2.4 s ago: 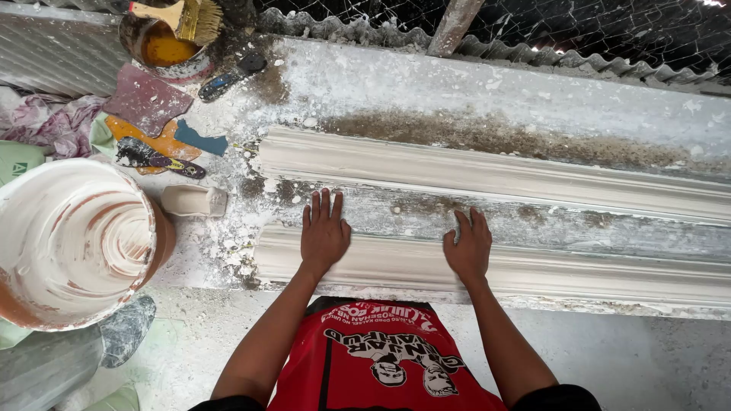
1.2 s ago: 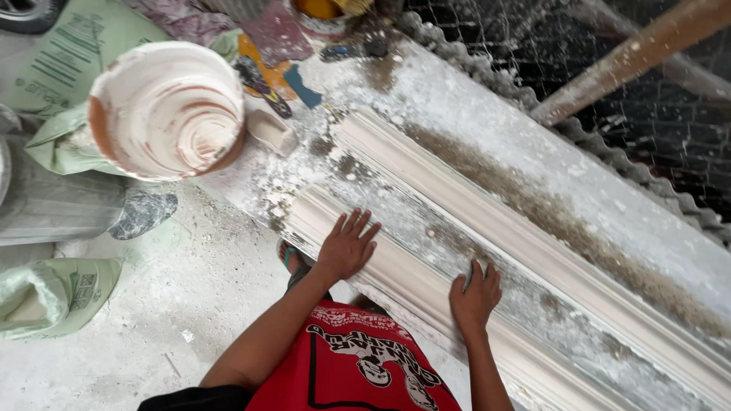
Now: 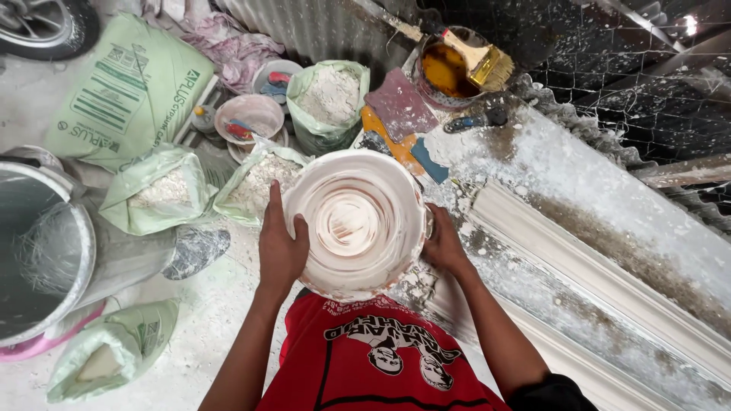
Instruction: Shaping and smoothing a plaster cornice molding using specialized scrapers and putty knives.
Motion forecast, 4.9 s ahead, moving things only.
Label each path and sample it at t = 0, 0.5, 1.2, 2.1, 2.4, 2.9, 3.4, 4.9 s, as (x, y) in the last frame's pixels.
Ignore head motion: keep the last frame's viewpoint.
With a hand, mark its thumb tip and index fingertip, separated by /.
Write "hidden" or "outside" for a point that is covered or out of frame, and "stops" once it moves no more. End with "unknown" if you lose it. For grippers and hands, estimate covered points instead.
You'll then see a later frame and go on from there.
plaster-coated bucket: (355, 224) (344, 217) (342, 211) (277, 84) (296, 69) (335, 67) stops
small white plastic scoop: hidden (432, 197) (327, 225) (279, 102) (303, 88) (342, 78) stops
putty knife with purple and yellow handle: (375, 144) (375, 144) (375, 144) (380, 158) (384, 165) (381, 168) (378, 164) (421, 214)
left hand: (299, 216)/(274, 181) (296, 212)/(276, 178) (290, 204)/(273, 166) (254, 129)/(229, 123) (284, 104)/(267, 95) (326, 100)/(315, 98) (321, 84)/(303, 86) (386, 147)/(369, 117)
right hand: (417, 238)/(427, 203) (431, 224)/(444, 192) (348, 246)/(339, 208) (386, 184)/(397, 161) (392, 189)/(396, 168) (390, 188)/(394, 166) (388, 188)/(391, 167) (425, 237)/(432, 225)

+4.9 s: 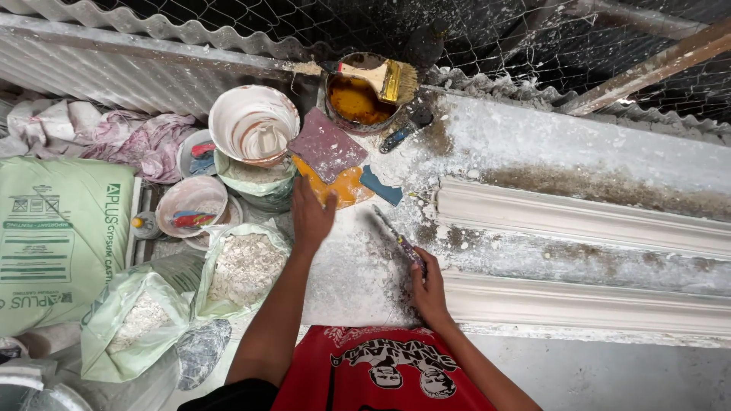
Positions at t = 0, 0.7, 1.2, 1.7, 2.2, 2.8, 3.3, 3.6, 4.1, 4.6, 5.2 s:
putty knife with purple and yellow handle: (399, 237) (392, 241) (391, 236) (393, 238) (397, 239) (401, 236) (401, 236) (399, 238) (420, 235) stops
mauve plastic scraper sheet: (327, 146) (330, 149) (325, 152) (326, 180) (292, 191) (324, 166) (324, 157) (330, 156) (315, 148) stops
orange plastic scraper sheet: (339, 186) (338, 189) (338, 189) (325, 158) (288, 170) (317, 147) (335, 186) (332, 176) stops
small blue profile scraper: (380, 186) (380, 186) (380, 186) (380, 186) (380, 186) (380, 186) (380, 186) (380, 186) (387, 195) (342, 151) (346, 150)
left hand: (339, 195)/(310, 174) (311, 146)/(289, 133) (300, 141)/(299, 132) (299, 170)/(292, 167) (263, 183)/(252, 177) (297, 165)/(284, 161) (301, 144)/(288, 138) (312, 152)/(298, 144) (370, 201)/(372, 181) (370, 171)/(369, 147) (384, 157)/(387, 146)
right hand: (414, 265)/(415, 249) (412, 264)/(410, 249) (408, 260)/(407, 245) (410, 260)/(408, 247) (414, 263)/(413, 248) (418, 258)/(417, 243) (419, 259)/(419, 244) (419, 262)/(417, 248) (439, 260)/(435, 250) (451, 262)/(440, 256) (450, 262)/(440, 260)

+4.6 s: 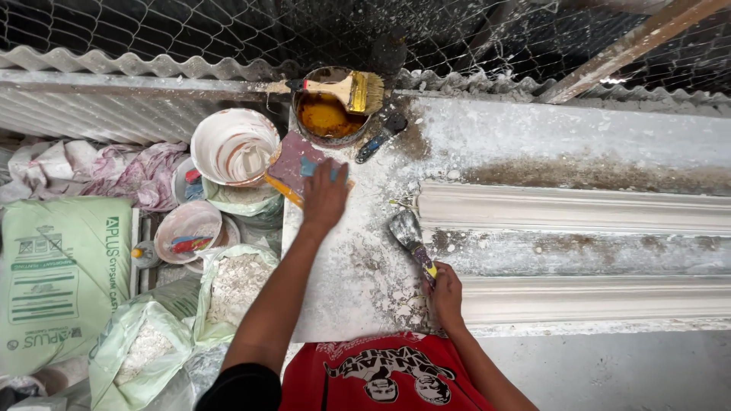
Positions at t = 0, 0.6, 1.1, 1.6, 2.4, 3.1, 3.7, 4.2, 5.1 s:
putty knife with purple and yellow handle: (413, 243) (408, 248) (405, 239) (329, 249) (401, 297) (444, 325) (435, 313) stops
putty knife with black and blue handle: (380, 137) (368, 137) (364, 137) (364, 137) (364, 137) (364, 137) (364, 137) hidden hidden
left hand: (347, 187)/(344, 163) (361, 170)/(364, 158) (387, 267)/(386, 267) (352, 272)/(349, 269) (416, 325)/(398, 313) (444, 352)/(435, 326) (439, 340)/(431, 317) (437, 339)/(428, 312) (438, 335)/(430, 310)
right hand: (441, 269)/(429, 264) (438, 270)/(429, 268) (433, 264)/(425, 259) (445, 301)/(433, 283) (468, 303)/(457, 284) (462, 312)/(453, 286) (445, 312)/(440, 280) stops

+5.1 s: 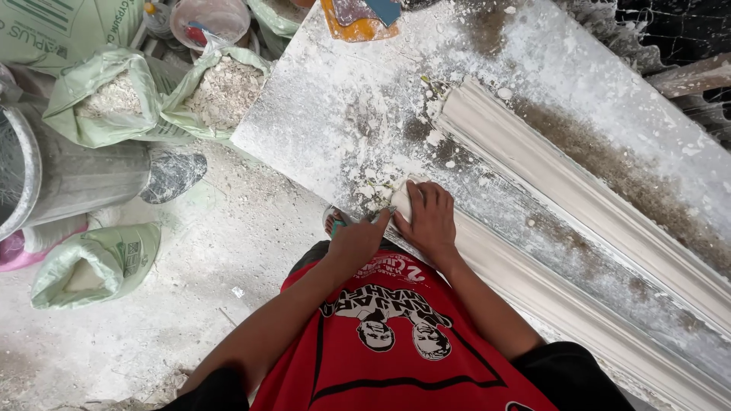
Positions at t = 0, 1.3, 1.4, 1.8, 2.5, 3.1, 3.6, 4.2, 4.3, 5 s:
putty knife with purple and yellow handle: (389, 210) (346, 213) (346, 212) (351, 215) (370, 210) (380, 205) (385, 200) (378, 206) (378, 206) (387, 200)
left hand: (376, 233)/(383, 207) (342, 229)/(338, 206) (342, 228)/(339, 203) (345, 232)/(344, 207) (360, 229)/(366, 206) (364, 224)/(370, 206) (371, 216)/(373, 206) (361, 220)/(367, 209) (361, 225)/(370, 206) (370, 213)/(372, 205)
right hand: (397, 213)/(410, 183) (384, 200)/(391, 181) (391, 214)/(398, 191) (384, 205)/(399, 211) (391, 208)/(402, 216) (391, 209)/(402, 216) (389, 211)/(396, 215) stops

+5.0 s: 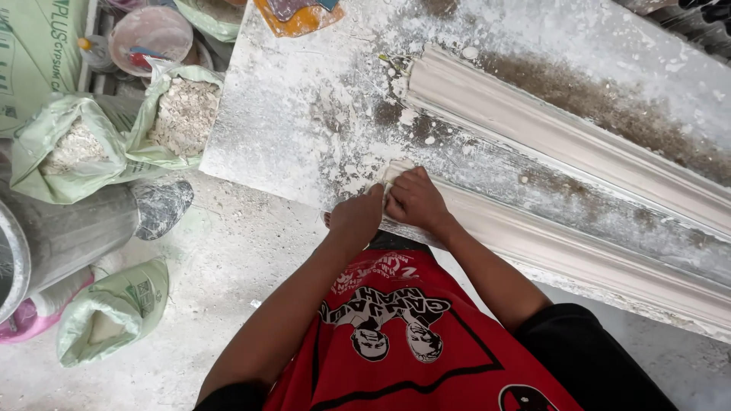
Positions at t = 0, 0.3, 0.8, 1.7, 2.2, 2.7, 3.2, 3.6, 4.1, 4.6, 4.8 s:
putty knife with purple and yellow handle: (385, 190) (376, 193) (377, 194) (389, 184) (380, 183) (395, 174) (379, 170) (360, 206) (383, 189) (379, 184) (380, 180)
left hand: (372, 207)/(371, 198) (362, 221)/(368, 202) (363, 217)/(369, 191) (376, 200)/(377, 193) (372, 201)/(370, 179) (391, 185)/(385, 179) (364, 187)/(364, 174) (358, 227)/(352, 212) (373, 211)/(372, 201) (380, 183)/(376, 177) (373, 190)/(368, 185)
right hand: (392, 198)/(398, 198) (398, 184)/(395, 164) (396, 191)/(404, 188) stops

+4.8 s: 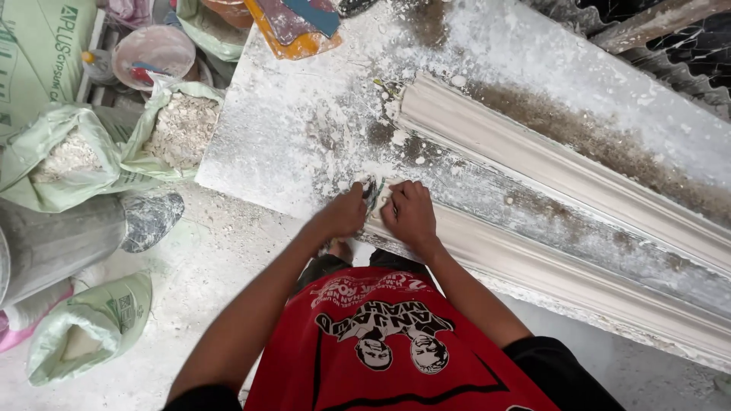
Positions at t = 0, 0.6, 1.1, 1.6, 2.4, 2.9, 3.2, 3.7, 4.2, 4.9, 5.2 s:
putty knife with purple and yellow handle: (370, 194) (353, 211) (338, 226) (332, 237) (337, 232) (354, 207) (345, 215) (359, 194) (372, 174) (332, 207) (340, 180)
left hand: (363, 203)/(359, 197) (386, 195)/(382, 186) (345, 239)/(340, 221) (315, 281)/(327, 250) (319, 270)/(332, 243) (337, 245)/(350, 217) (333, 245)/(345, 217) (344, 223)/(353, 201) (360, 194)/(368, 175) (322, 244)/(330, 218) (331, 213)/(340, 191)

